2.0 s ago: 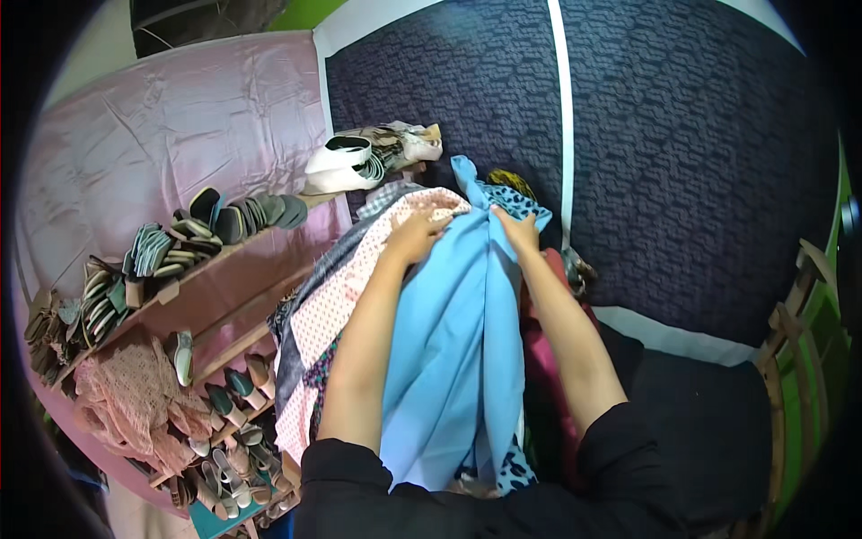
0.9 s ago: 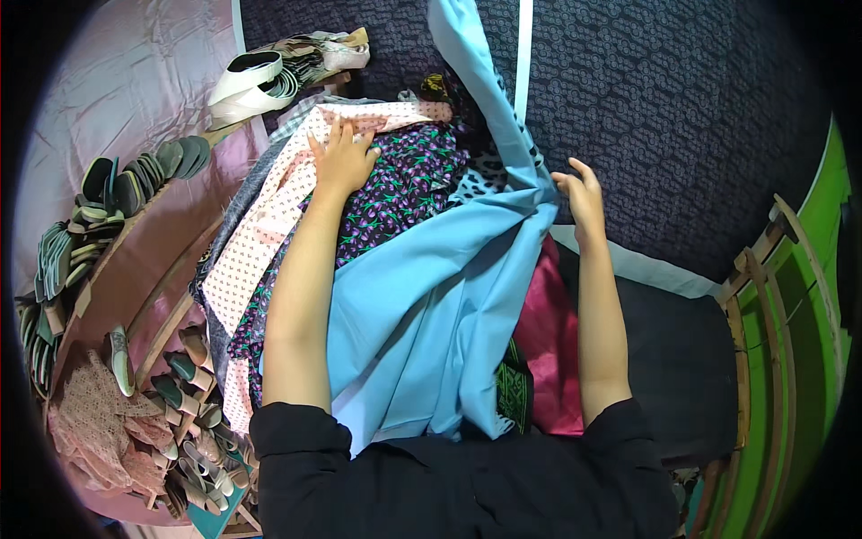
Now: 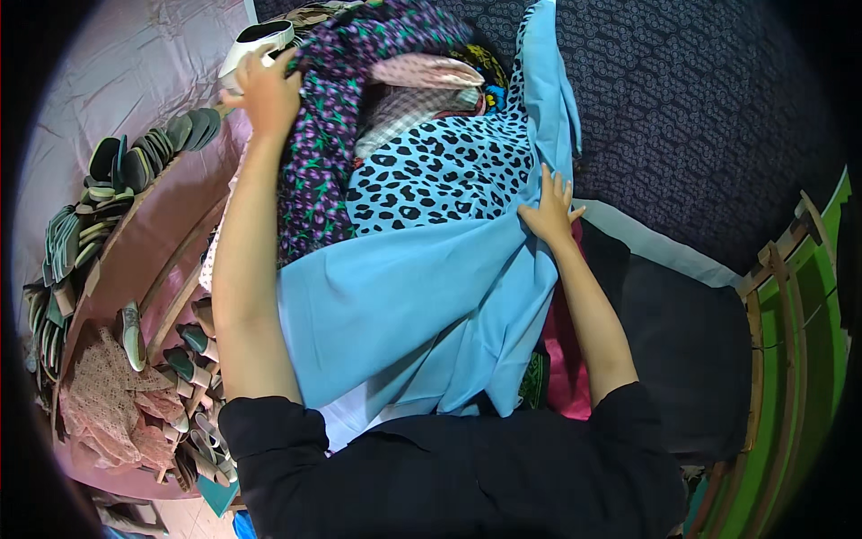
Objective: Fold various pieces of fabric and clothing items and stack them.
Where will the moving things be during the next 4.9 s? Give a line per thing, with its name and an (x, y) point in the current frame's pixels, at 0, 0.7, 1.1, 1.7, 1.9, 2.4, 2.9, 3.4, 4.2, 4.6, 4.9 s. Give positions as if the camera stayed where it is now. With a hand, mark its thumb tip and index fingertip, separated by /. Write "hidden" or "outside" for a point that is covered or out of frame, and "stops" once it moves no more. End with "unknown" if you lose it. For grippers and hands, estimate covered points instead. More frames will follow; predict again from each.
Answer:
dark purple floral fabric: (321, 148) (412, 201) (378, 214) (419, 234) (411, 269) (440, 401) (477, 489) (511, 537) outside outside outside
plain light blue fabric: (438, 296) (513, 352) stops
pale pink dotted fabric: (215, 249) (287, 309) stops
left hand: (296, 70)/(291, 53) (391, 210)/(364, 124) (380, 354)/(350, 302) (363, 320)/(323, 278) (314, 336)/(304, 325) (315, 437)/(309, 436) (295, 497)/(287, 477) outside outside outside outside
right hand: (522, 210)/(545, 166) (534, 164)/(522, 150) (528, 174)/(508, 171) (464, 307)/(464, 272) (531, 311)/(537, 278) (548, 382)/(549, 355) (575, 486)/(581, 457) outside/(597, 529) outside outside outside

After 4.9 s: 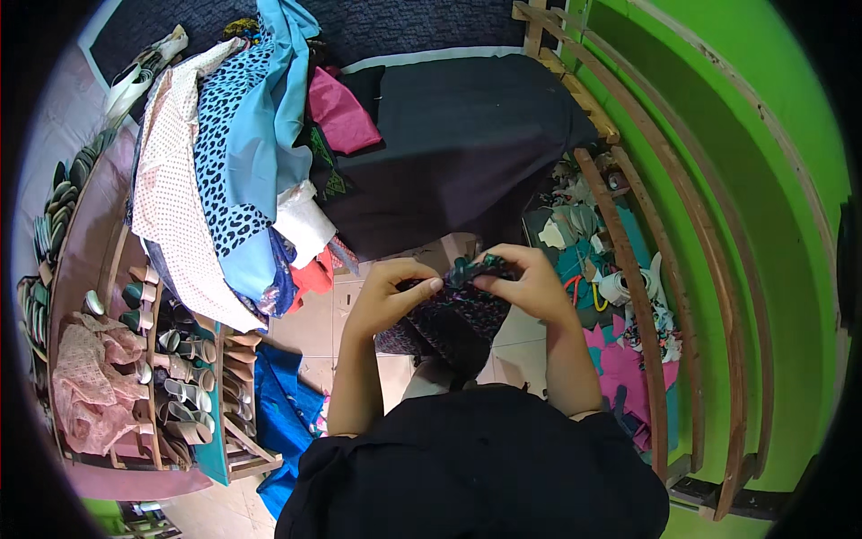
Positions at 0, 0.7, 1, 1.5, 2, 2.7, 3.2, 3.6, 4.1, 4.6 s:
dark purple floral fabric: (455, 317) (464, 281) (462, 290) (479, 305) (509, 278) (494, 264) (462, 232) (425, 190) (413, 231) (423, 238)
left hand: (438, 284)/(435, 284) (433, 253)/(430, 257) (447, 256)/(446, 259) (478, 288)/(474, 286) (447, 281)/(430, 288) (332, 245)/(333, 225) (286, 194)/(279, 153) (230, 132)/(225, 113) (213, 148)/(224, 123) (229, 205)/(242, 193)
right hand: (479, 287)/(477, 268) (539, 289)/(557, 217) (529, 288)/(536, 230) (510, 263)/(524, 252) (644, 182)/(651, 195) (690, 187)/(685, 196) (631, 147)/(640, 153) (605, 145)/(598, 124) (589, 170)/(579, 157) (605, 162)/(605, 163)

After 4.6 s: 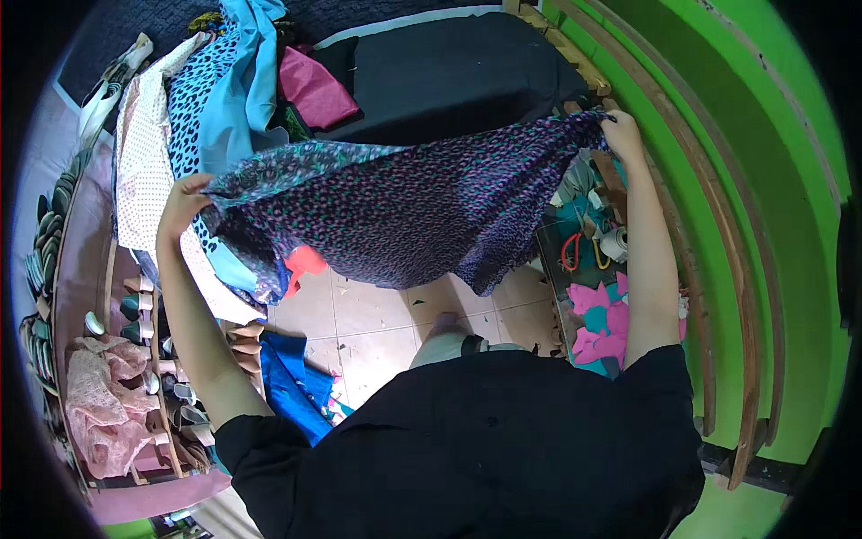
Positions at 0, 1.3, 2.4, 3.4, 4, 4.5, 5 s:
dark purple floral fabric: (411, 209) (409, 208) (427, 232) (374, 202) (436, 223) (413, 240) (385, 268)
left hand: (208, 200)/(219, 185) (395, 129)/(393, 122) (408, 219)/(392, 152) (313, 128)/(308, 119) (271, 205)/(271, 201) (181, 261)/(189, 254) (158, 312)/(163, 305)
right hand: (601, 118)/(600, 119) (441, 270)/(438, 247) (465, 174)/(468, 145) (437, 263)/(441, 236) (614, 161)/(604, 150) (645, 160)/(641, 153) (664, 150)/(659, 138)

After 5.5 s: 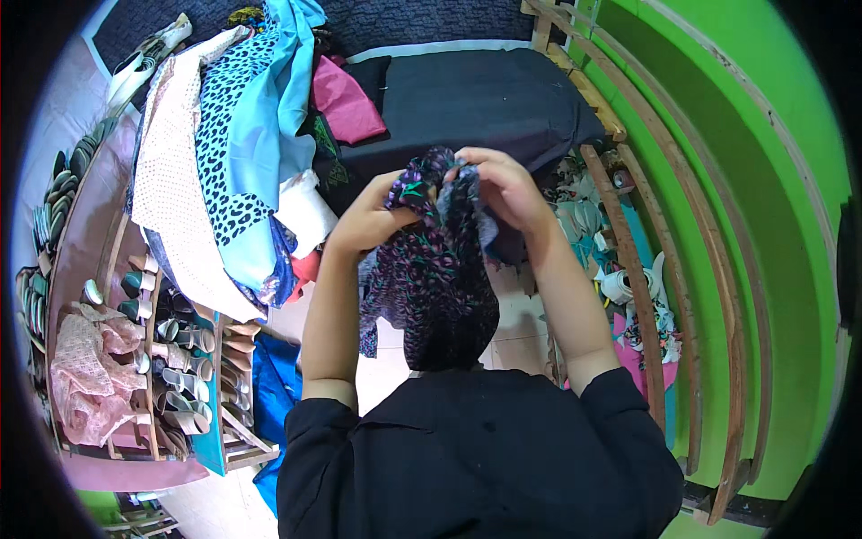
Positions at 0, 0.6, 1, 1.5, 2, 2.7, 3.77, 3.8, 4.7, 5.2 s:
dark purple floral fabric: (438, 269) (461, 274) (460, 276) (464, 283) (459, 293) (428, 215) (438, 222) (438, 222) (437, 214) (441, 223)
left hand: (422, 218)/(431, 195) (461, 220)/(436, 185) (450, 194)/(441, 170) (464, 206)/(461, 180) (465, 192)/(466, 172) (393, 50)/(389, 53) (239, 134)/(247, 147) (239, 138)/(249, 150) (254, 132)/(268, 137) (260, 159)/(273, 169)
right hand: (477, 169)/(451, 172) (470, 197)/(463, 160) (475, 196)/(475, 171) (485, 193)/(482, 189) (476, 185)/(467, 187) (423, 307)/(418, 267) (580, 159)/(573, 155) (581, 160)/(574, 157) (557, 137)/(548, 132) (568, 181)/(556, 160)

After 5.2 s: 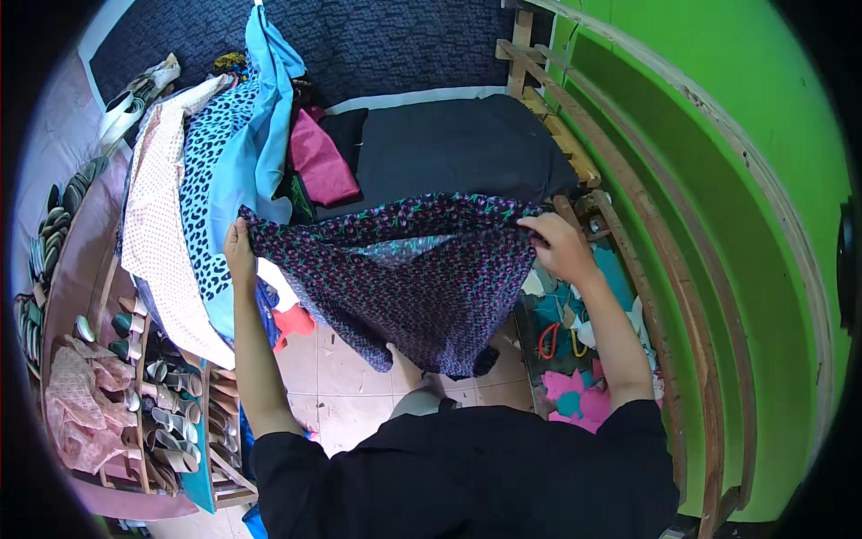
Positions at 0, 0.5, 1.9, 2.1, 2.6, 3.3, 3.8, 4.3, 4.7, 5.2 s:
dark purple floral fabric: (411, 290) (396, 316) (410, 81) (407, 93) (421, 159) (409, 149) (418, 160) (412, 172) (416, 171) (416, 165)
left hand: (239, 219)/(252, 229) (215, 254)/(227, 267) (352, 14)/(315, 6) (351, 34)/(333, 30) (363, 97)/(350, 82) (353, 203)/(325, 182) (311, 219)/(311, 201) (323, 217)/(321, 233) (329, 197)/(318, 200) (284, 209)/(282, 207)
right hand: (538, 242)/(524, 223) (546, 295)/(551, 292) (499, 5)/outside (494, 24)/(497, 9) (476, 94)/(474, 85) (515, 188)/(522, 189) (562, 179)/(564, 182) (561, 188)/(566, 199) (572, 199)/(575, 212) (574, 195)/(575, 206)

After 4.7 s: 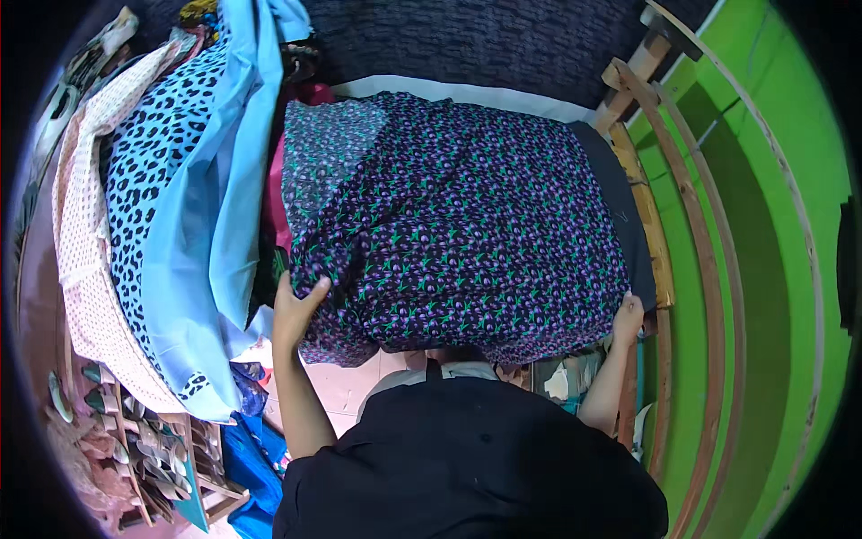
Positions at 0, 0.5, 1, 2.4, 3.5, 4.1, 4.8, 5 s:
dark purple floral fabric: (455, 236) (457, 226) (459, 233) (451, 271) (458, 253) (430, 243) (446, 215) (440, 215)
left hand: (326, 281)/(308, 268) (258, 271)/(256, 261) (256, 265)/(253, 257) (280, 326)/(276, 319) (318, 273)/(302, 283) (249, 246)/(229, 219) (361, 127)/(332, 122) (342, 116)/(330, 112)
right hand: (629, 292)/(626, 304) (632, 288)/(627, 296) (625, 299)/(621, 302) (584, 342)/(580, 325) (602, 265)/(622, 254) (572, 260)/(592, 243) (547, 178)/(559, 163) (536, 166)/(546, 155)

